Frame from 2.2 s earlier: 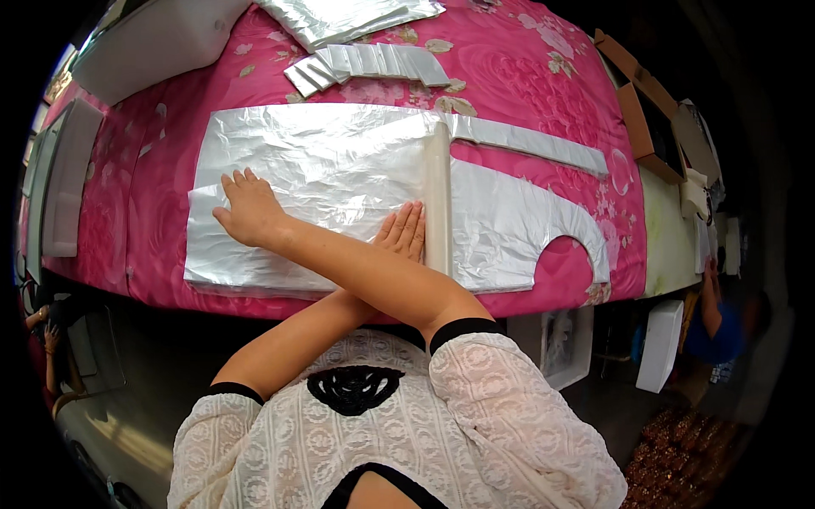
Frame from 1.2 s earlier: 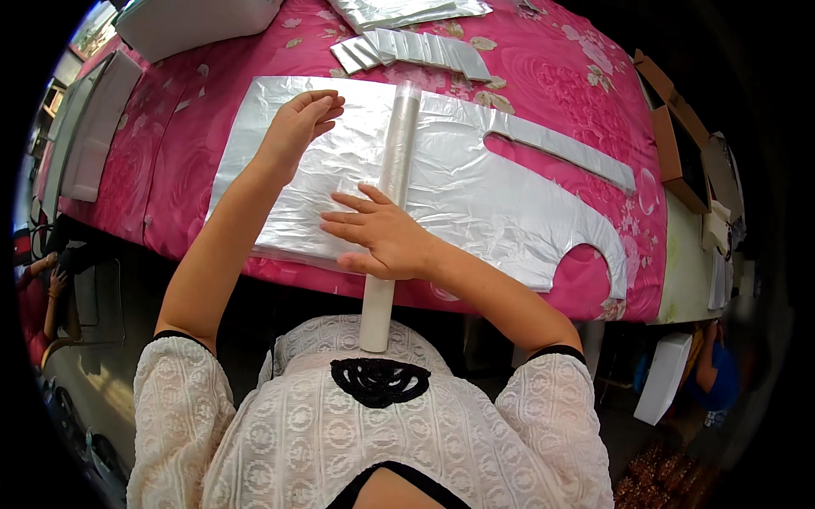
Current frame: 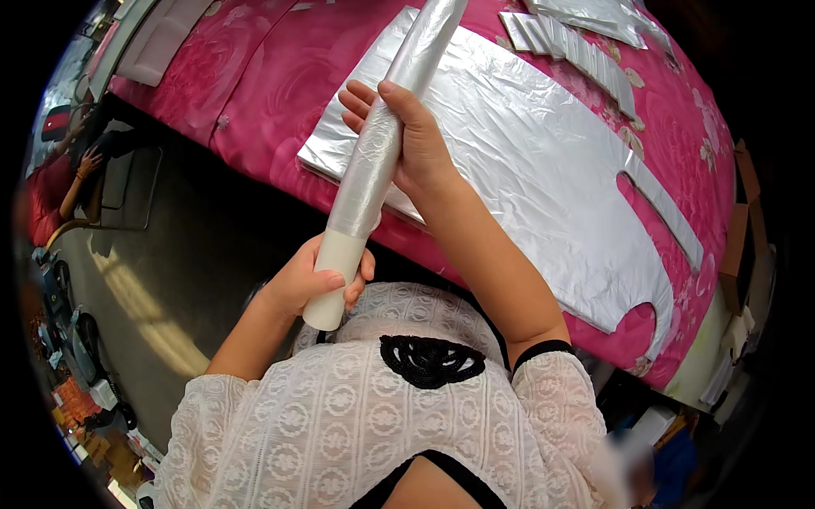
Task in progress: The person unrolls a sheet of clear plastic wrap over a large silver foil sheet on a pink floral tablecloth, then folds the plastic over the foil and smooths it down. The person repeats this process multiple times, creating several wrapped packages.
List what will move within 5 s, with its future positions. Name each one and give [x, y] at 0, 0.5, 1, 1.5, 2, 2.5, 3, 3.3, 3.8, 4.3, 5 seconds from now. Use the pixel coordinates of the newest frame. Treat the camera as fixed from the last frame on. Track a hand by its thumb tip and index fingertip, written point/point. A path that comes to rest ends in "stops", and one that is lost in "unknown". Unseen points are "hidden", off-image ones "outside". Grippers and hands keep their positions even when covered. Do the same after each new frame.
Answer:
white plastic tube: [373, 155] [460, 162] [470, 170] [462, 178] [427, 220] [425, 226] [410, 256] [490, 268] [507, 195] [513, 200] [526, 216]
thin translucent plastic apron: [388, 117] [487, 133] [504, 143] [498, 152] [471, 197] [465, 202] [582, 184] [546, 180] [547, 160] [533, 162] [521, 179]
left hand: [340, 281]/[376, 248] [432, 256]/[444, 248] [458, 267]/[445, 239] [436, 215]/[440, 227] [396, 277]/[390, 266] [401, 286]/[396, 261] [356, 308]/[365, 285] [395, 269]/[413, 240] [466, 269]/[502, 224] [481, 308]/[504, 243] [481, 301]/[511, 246]
right hand: [385, 81]/[374, 80] [483, 105]/[475, 90] [502, 128]/[489, 111] [467, 155]/[469, 141] [557, 129]/[545, 131] [535, 149]/[533, 159] [654, 172]/[650, 174] [629, 153]/[625, 155] [598, 125]/[594, 126] [523, 228]/[531, 193] [542, 241]/[545, 206]

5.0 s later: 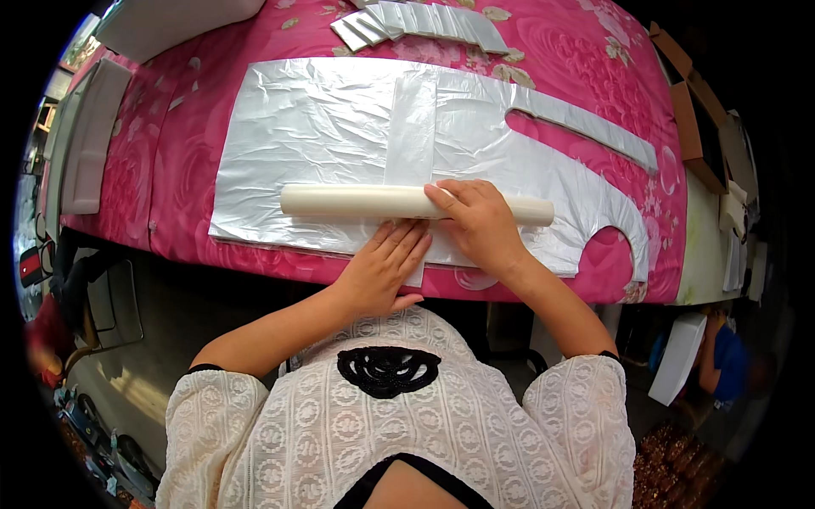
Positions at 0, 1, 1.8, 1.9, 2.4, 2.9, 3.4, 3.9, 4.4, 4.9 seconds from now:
white plastic tube: [418, 202] [430, 92] stops
thin translucent plastic apron: [409, 168] [408, 190] [410, 195] [411, 195] [411, 160] [413, 161] [413, 159] [409, 192] stops
left hand: [420, 298]/[425, 235] [379, 296]/[390, 283] [377, 232]/[399, 202] [381, 232]/[401, 202] [396, 196]/[388, 149] [427, 231]/[407, 170] [396, 195]/[406, 157] [379, 235]/[408, 199] [380, 218]/[403, 196] [383, 223]/[402, 204]
right hand: [451, 218]/[432, 184] [438, 244]/[407, 227] [429, 225]/[416, 208] [433, 220]/[420, 204] [427, 173]/[429, 189] [425, 185]/[432, 182] [446, 179]/[419, 150] [432, 211]/[416, 202] [433, 210]/[428, 201] [431, 211]/[427, 201]

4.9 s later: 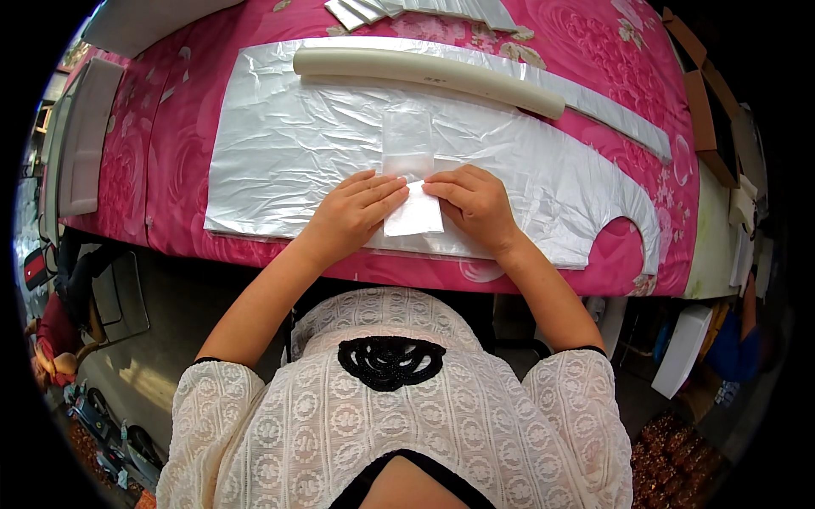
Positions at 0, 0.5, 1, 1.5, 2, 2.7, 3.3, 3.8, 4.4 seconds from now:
thin translucent plastic apron: [410, 176] [409, 164] [408, 152] [414, 154] [407, 152] [320, 276] [503, 13] stops
left hand: [385, 211]/[404, 191] [381, 195]/[387, 153] [386, 161]/[362, 119] [434, 192]/[404, 124] [391, 182]/[369, 128] [322, 280]/[320, 276] [343, 264]/[353, 249] [383, 318]/[397, 303] [371, 300]/[395, 296]
right hand: [435, 198]/[431, 188] [434, 180]/[435, 176] [426, 153]/[436, 172] [426, 157]/[433, 167] [428, 165]/[440, 140] [346, 269]/[333, 255] [506, 10]/[521, 0] outside [471, 98]/[475, 59]

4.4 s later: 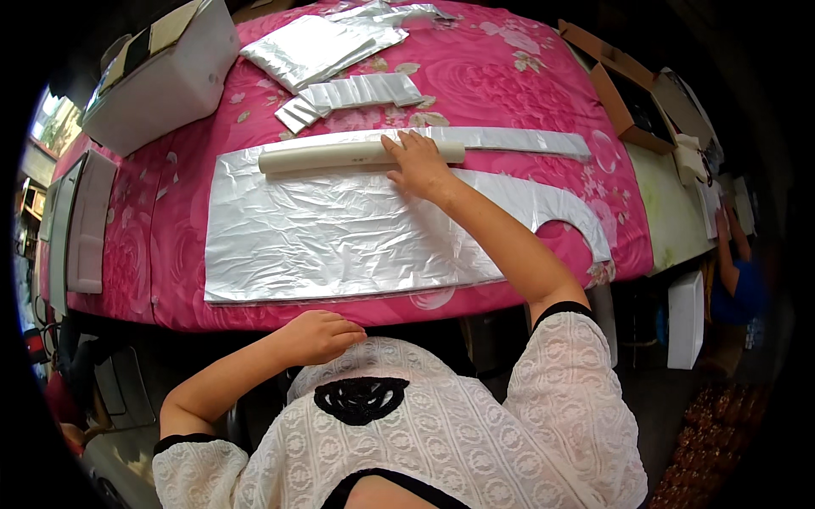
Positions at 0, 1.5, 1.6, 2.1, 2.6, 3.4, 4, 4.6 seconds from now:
white plastic tube: [362, 154] [421, 231] [423, 239] stops
thin translucent plastic apron: [388, 223] [433, 218] [434, 222] [443, 223] [363, 237] [340, 229] [344, 226] [331, 222]
left hand: [346, 345]/[363, 337] [438, 286]/[430, 228] [442, 295]/[437, 242] [449, 282]/[445, 241] [250, 248]/[253, 251] [403, 253]/[401, 211] [405, 256]/[402, 214] [412, 257]/[406, 213]
right hand: [391, 168]/[387, 136] [553, 220]/[561, 202] [578, 222]/[585, 212] [531, 226]/[538, 224] [431, 305]/[451, 292] [423, 300]/[444, 299] [483, 118]/[473, 116] [231, 246]/[244, 213]

